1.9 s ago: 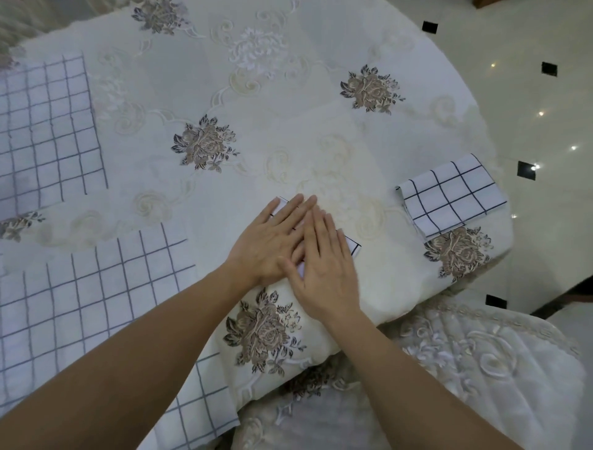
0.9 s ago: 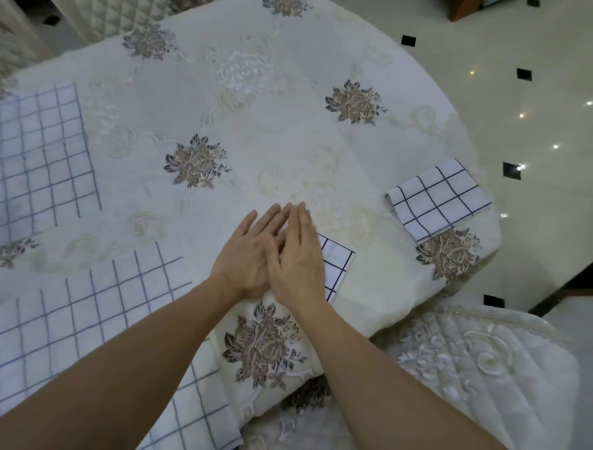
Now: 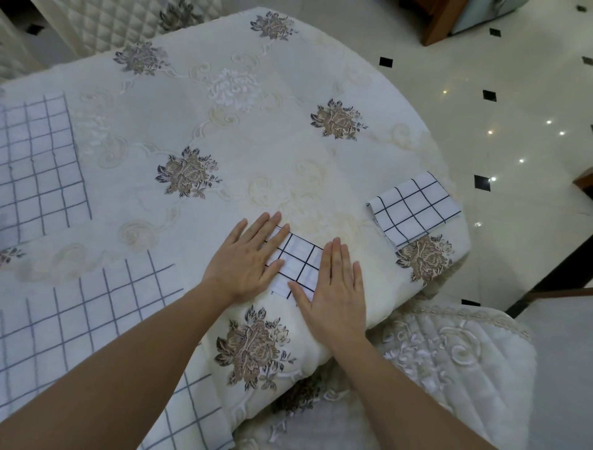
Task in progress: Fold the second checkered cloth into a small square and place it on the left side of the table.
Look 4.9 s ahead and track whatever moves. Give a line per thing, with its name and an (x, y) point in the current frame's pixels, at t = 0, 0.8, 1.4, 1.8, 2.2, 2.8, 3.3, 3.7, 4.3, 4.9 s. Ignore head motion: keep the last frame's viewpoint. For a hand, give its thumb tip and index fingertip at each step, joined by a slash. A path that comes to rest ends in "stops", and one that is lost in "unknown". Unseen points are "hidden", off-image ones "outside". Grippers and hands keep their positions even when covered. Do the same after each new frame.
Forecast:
folded white checkered cloth: (299, 266) (299, 266) (287, 263) (289, 258) (306, 233) (423, 220) (565, 208) outside (589, 88) (474, 11)
left hand: (282, 257)/(284, 223) (289, 254)/(277, 217) (292, 301)/(267, 280) (285, 297)/(257, 276) (255, 261)/(291, 258) (383, 208)/(391, 238) (527, 181)/(529, 212) (574, 126)/(575, 153) (576, 65)/(578, 87) outside/(466, 6)
right hand: (295, 280)/(332, 247) (313, 297)/(339, 257) (291, 236)/(301, 235) (289, 241)/(306, 234) (321, 210)/(308, 211) (452, 183)/(456, 217) outside outside outside outside/(494, 4)

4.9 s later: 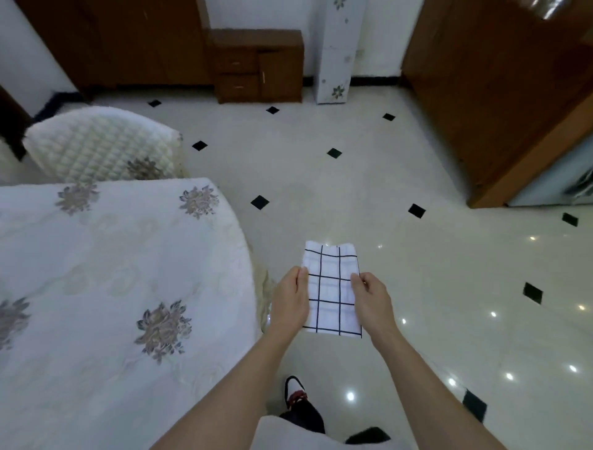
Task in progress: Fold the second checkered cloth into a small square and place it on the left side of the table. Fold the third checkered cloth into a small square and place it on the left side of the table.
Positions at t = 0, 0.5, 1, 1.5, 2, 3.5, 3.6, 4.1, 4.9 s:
folded white checkered cloth: (332, 289) (214, 286) (178, 367) (183, 384) (177, 386) hidden hidden hidden hidden
left hand: (304, 268)/(304, 289) (162, 288)/(174, 302) (128, 401)/(146, 397) (141, 422)/(151, 421) (121, 436)/(113, 440) (136, 159)/(112, 156) (161, 141)/(142, 141) (227, 91)/(211, 91) (185, 50)/(170, 52)
right hand: (355, 276)/(354, 293) (206, 257)/(216, 268) (147, 340)/(162, 337) (153, 361)/(168, 355) (146, 350)/(162, 346) (151, 149)/(143, 132) (180, 131)/(171, 112) (241, 90)/(238, 78) (197, 46)/(191, 41)

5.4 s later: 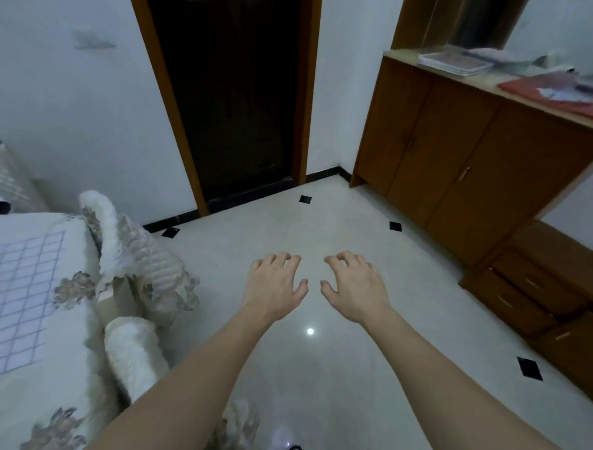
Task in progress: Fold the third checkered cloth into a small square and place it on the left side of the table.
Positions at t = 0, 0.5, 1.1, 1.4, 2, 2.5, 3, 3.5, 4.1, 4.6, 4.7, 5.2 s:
white checkered cloth with a faint stain: (20, 297) (20, 297) (20, 297) (20, 297) (20, 297) (20, 297) (20, 297) (20, 297) outside (4, 284) (10, 280) (7, 287)
left hand: (304, 279)/(294, 262) (284, 198)/(275, 189) (214, 150)/(200, 147) (162, 162)/(146, 161) (38, 205)/(21, 216) (32, 282)/(2, 297) (51, 299)/(26, 310) (44, 307)/(31, 313) (41, 303)/(35, 309) (38, 282)/(50, 298) (41, 281)/(51, 294) outside
right hand: (323, 280)/(328, 259) (295, 197)/(296, 187) (220, 147)/(215, 142) (167, 163)/(160, 159) (47, 193)/(32, 190) (37, 245)/(14, 251) (60, 269)/(32, 278) (52, 268)/(37, 276) (55, 253)/(39, 263) (66, 235)/(58, 245) (67, 233)/(59, 242) (2, 253)/outside

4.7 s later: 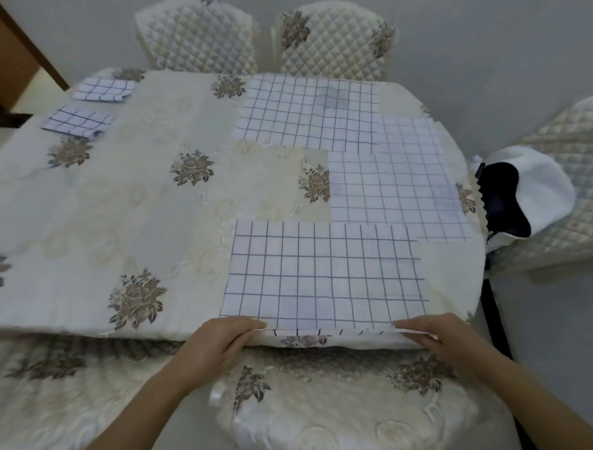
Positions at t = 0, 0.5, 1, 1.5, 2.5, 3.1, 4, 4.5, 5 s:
left hand: (257, 332)/(268, 325) (267, 243)/(265, 254) (271, 238)/(268, 227) (315, 275)/(306, 248) (282, 284)/(267, 256) (275, 263)/(264, 236) (292, 270)/(282, 242) (293, 270)/(282, 242) (324, 258)/(315, 234)
right hand: (409, 335)/(393, 322) (396, 257)/(389, 252) (389, 239)/(388, 223) (333, 263)/(341, 236) (383, 265)/(395, 238) (317, 268)/(325, 239) (371, 255)/(379, 228) (383, 263)/(399, 237) (428, 264)/(442, 242)

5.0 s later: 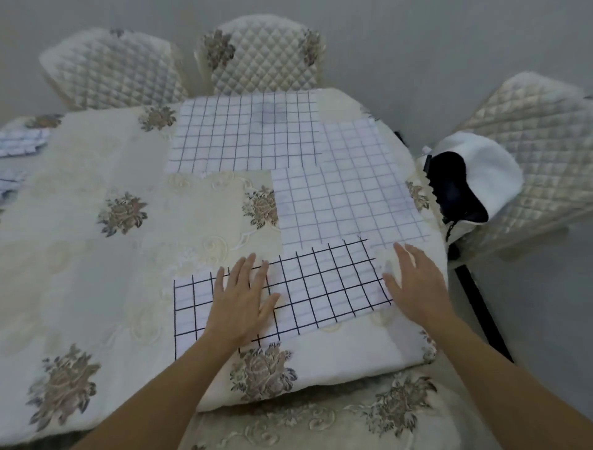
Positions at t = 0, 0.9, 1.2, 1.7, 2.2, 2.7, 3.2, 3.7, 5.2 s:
white checkered cloth with a faint stain: (281, 297) (281, 297) (297, 304) (306, 301) (309, 275) (305, 289) (307, 286) (289, 293) (258, 302)
left hand: (274, 293)/(262, 266) (372, 280)/(387, 266) (373, 278)/(391, 267) (393, 259)/(396, 253) (365, 306)/(372, 287) (355, 343)/(350, 297) (356, 343)/(349, 298) (341, 333)/(331, 288) (212, 369)/(214, 331)
right hand: (388, 276)/(399, 248) (376, 275)/(394, 280) (376, 282)/(385, 281) (402, 279)/(407, 283) (409, 267)/(427, 271) (401, 259)/(406, 259) (391, 244)/(391, 242) (347, 255)/(345, 253) (214, 330)/(216, 330)

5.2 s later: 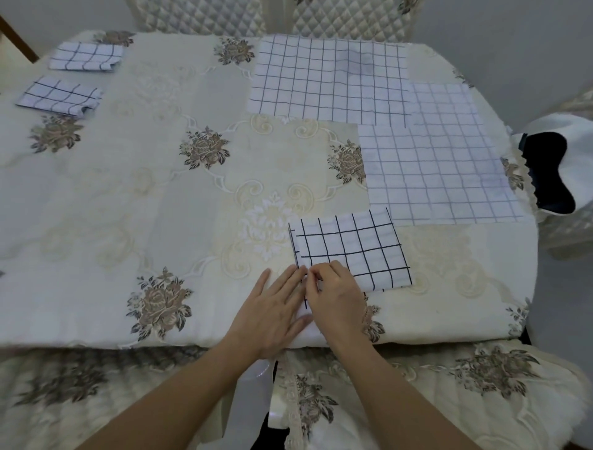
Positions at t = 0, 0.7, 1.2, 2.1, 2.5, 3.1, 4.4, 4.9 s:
left hand: (309, 311)/(304, 277) (280, 269)/(287, 254) (322, 252)/(322, 228) (327, 267)/(315, 233) (328, 299)/(315, 253) (336, 255)/(322, 229) (337, 262)/(323, 227) (340, 261)/(321, 227)
right hand: (311, 275)/(312, 275) (304, 278)/(304, 283) (316, 283)/(310, 288) (331, 259)/(333, 235) (330, 264)/(333, 238) (343, 258)/(340, 234) (322, 251)/(329, 219) (361, 240)/(379, 207)

